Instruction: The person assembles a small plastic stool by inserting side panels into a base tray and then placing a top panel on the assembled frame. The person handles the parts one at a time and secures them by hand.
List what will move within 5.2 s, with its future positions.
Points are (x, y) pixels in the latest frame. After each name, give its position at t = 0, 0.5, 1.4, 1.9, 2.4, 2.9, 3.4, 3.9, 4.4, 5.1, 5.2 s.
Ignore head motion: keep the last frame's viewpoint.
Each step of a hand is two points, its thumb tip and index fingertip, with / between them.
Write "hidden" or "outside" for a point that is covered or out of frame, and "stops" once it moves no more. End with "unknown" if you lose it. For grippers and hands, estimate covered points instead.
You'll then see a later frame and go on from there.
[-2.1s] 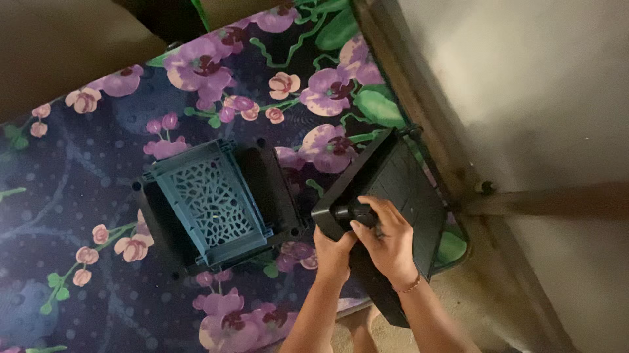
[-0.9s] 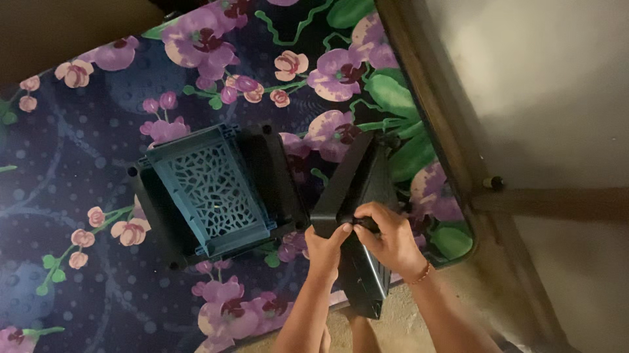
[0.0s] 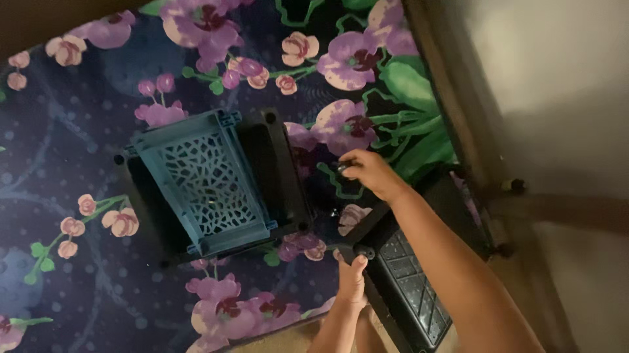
black plastic base tray: (418, 260) (400, 251) (411, 259) (433, 272) (424, 291) (394, 273) (389, 264) (387, 232) (409, 255) (459, 279) (454, 282)
black caster wheel: (458, 172) (434, 178) (457, 175) (488, 185) (465, 205) (428, 198) (430, 191) (420, 141) (427, 142) (422, 177) (412, 178)
black caster wheel: (505, 250) (468, 246) (493, 258) (533, 281) (516, 294) (470, 272) (467, 265) (483, 221) (535, 217) (602, 188) (574, 179)
black plastic socket peg: (366, 253) (348, 253) (351, 238) (380, 265) (372, 214) (344, 183) hidden hidden hidden hidden hidden
left hand: (362, 258)/(354, 238) (345, 255)/(346, 244) (345, 241)/(346, 234) (349, 247)/(369, 242) (337, 271)/(361, 263) (318, 261)/(340, 255) (313, 249)/(336, 244) (297, 237)/(328, 224) (299, 284)/(336, 259) (409, 207)/(388, 170) (398, 210)/(374, 178)
right hand: (346, 172)/(341, 161) (329, 191)/(330, 187) (369, 227)/(368, 212) (384, 272)/(386, 255) (379, 215)/(374, 208) (343, 182)/(347, 177) (343, 179)/(346, 174) (448, 243)/(463, 241) (483, 265)/(464, 270) (529, 241)/(513, 243) (521, 239)/(519, 233)

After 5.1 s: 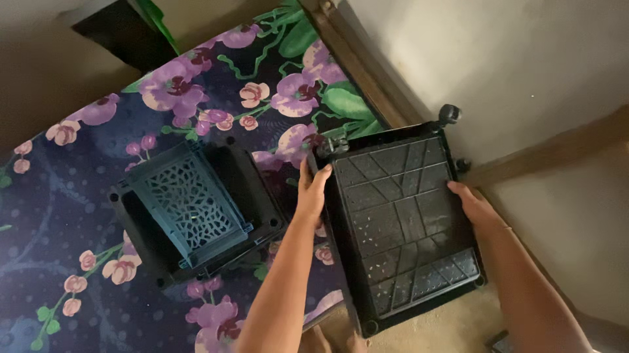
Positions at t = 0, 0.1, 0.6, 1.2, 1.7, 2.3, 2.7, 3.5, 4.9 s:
black plastic base tray: (401, 227) (398, 231) (406, 255) (411, 264) (415, 270) (409, 273) (395, 270) (377, 263) (398, 263)
black caster wheel: (335, 146) (333, 152) (348, 185) (355, 197) (367, 198) (351, 187) (323, 188) hidden hidden
black caster wheel: (449, 115) (438, 118) (449, 149) (449, 161) (446, 165) (428, 171) (403, 178) (385, 186) (401, 172)
black plastic socket peg: hidden hidden hidden hidden (357, 205) (351, 212) (340, 223) (328, 232) (324, 199)
left hand: (327, 167)/(315, 151) (326, 175)/(311, 162) (348, 204)/(333, 186) (355, 211)/(340, 192) (363, 216)/(350, 200) (353, 225)/(343, 214) (343, 234)/(332, 226) (330, 236)/(319, 234) (332, 235)/(323, 227)
right hand: (452, 185)/(451, 197) (442, 183)/(448, 185) (354, 199)/(346, 175) (354, 201)/(351, 189) (361, 206)/(362, 194) (350, 185)/(342, 182) (317, 190)/(316, 186) (312, 199)/(311, 192) (327, 197)/(324, 195)

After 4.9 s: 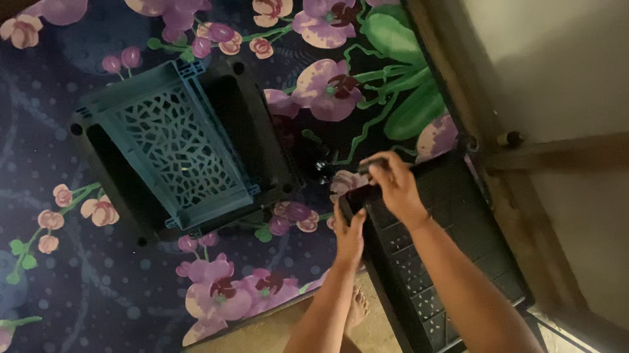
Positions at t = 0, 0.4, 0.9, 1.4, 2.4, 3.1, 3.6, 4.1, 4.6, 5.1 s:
black plastic base tray: (437, 257) (413, 258) (406, 255) (399, 252) (446, 300) (460, 311) (460, 305) (436, 294) (411, 296) (393, 285)
black caster wheel: (469, 144) (428, 155) hidden hidden (426, 184) (426, 197) (436, 191) (431, 196) (424, 202) (412, 200)
black plastic socket peg: (366, 169) (338, 152) (335, 159) hidden hidden hidden hidden hidden hidden hidden
black plastic socket peg: hidden hidden hidden hidden hidden hidden (399, 196) (396, 201) (399, 204) (377, 207)
left hand: (360, 209)/(346, 195) (343, 221)/(328, 211) (338, 221)/(316, 214) (326, 228)/(310, 216) (409, 221)/(402, 170) (405, 229)/(395, 190) (400, 228)/(389, 190) (395, 226)/(382, 189) (407, 211)/(384, 196) (407, 212)/(385, 193)
right hand: (371, 167)/(366, 162) (337, 157)/(340, 147) (339, 169)/(337, 157) (430, 152)/(448, 140) (432, 213)/(431, 189) (417, 209)/(430, 184) (430, 202)/(442, 176) (422, 211)/(436, 182) (416, 213)/(420, 190) (417, 220)/(419, 211)

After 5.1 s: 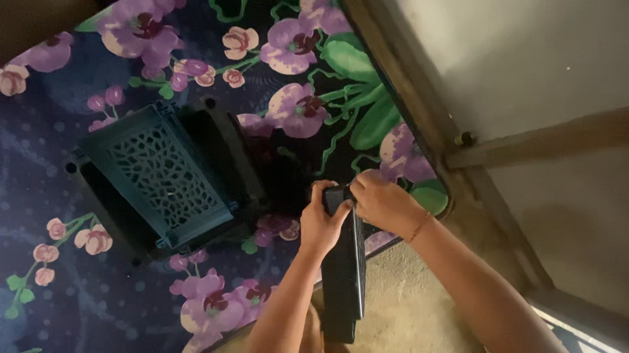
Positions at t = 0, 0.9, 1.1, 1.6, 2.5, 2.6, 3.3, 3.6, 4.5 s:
black plastic base tray: (344, 263) (349, 262) (336, 257) (321, 252) (335, 259) (332, 261) (337, 258) (324, 259) (354, 250)
black caster wheel: (358, 191) (330, 169) (323, 165) (315, 159) hidden hidden hidden hidden hidden
black plastic socket peg: (331, 201) (311, 209) (303, 212) (299, 210) (301, 203) (304, 203) (320, 169) (320, 168) hidden
left hand: (351, 201)/(333, 187) (307, 213)/(299, 206) (301, 212)/(293, 205) (297, 212)/(291, 203) (300, 204)/(295, 198) (301, 205)/(297, 198) (293, 211)/(291, 207) (289, 214)/(287, 209) (312, 206)/(303, 202)
right hand: (364, 208)/(364, 200) (332, 166)/(329, 162) (321, 159)/(322, 154) (312, 157)/(316, 149) (307, 215)/(301, 192) (305, 212)/(302, 193) (332, 170)/(333, 167) (325, 161)/(328, 157) (330, 273)/(345, 225)

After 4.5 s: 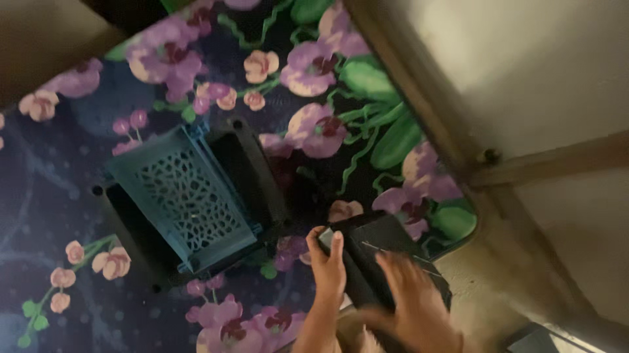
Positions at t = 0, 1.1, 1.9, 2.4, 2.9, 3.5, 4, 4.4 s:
black plastic base tray: (385, 279) (433, 262) (434, 224) (415, 190) (388, 194) (382, 197) (389, 192) (402, 190)
left hand: (338, 234)/(327, 229) (326, 338)/(298, 293) (349, 352)/(313, 283) (350, 247)/(329, 213) (342, 225)/(323, 207) (338, 222)/(322, 206) (342, 230)/(324, 211) (305, 262)/(290, 245)
right hand: (364, 307)/(377, 254) outside (584, 345)/(607, 312) (518, 255)/(534, 238) (446, 226)/(465, 213) (430, 222)/(448, 212) (439, 217)/(459, 213) (386, 227)/(410, 210)

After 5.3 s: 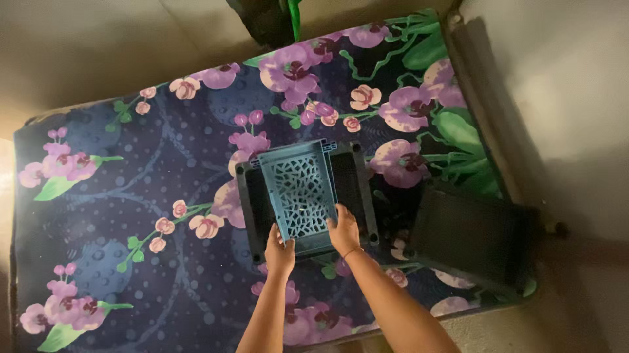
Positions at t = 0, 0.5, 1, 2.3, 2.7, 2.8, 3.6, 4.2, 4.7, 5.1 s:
black plastic base tray: (470, 238) (470, 238) (470, 238) (470, 238) (470, 238) (470, 238) (483, 231) (496, 221) stops
blue lattice side panel: (299, 194) (318, 200) (393, 203) (422, 208) (424, 206) (435, 205) (435, 205) (424, 213) (445, 206) (473, 228)
left hand: (291, 239)/(275, 225) (308, 247)/(300, 236) (383, 259)/(374, 236) (424, 242)/(417, 223) (426, 239)/(417, 221) (426, 239)/(416, 221) (429, 242)/(421, 222) (430, 245)/(423, 222) (441, 249)/(428, 225) (430, 233)/(424, 228)
right hand: (328, 219)/(337, 204) (345, 230)/(358, 211) (403, 236)/(413, 216) (411, 241)/(412, 235) (418, 246)/(418, 239) (421, 258)/(422, 250) (412, 268)/(411, 258) (420, 199)/(419, 201) (446, 204)/(436, 203) (476, 242)/(479, 234)

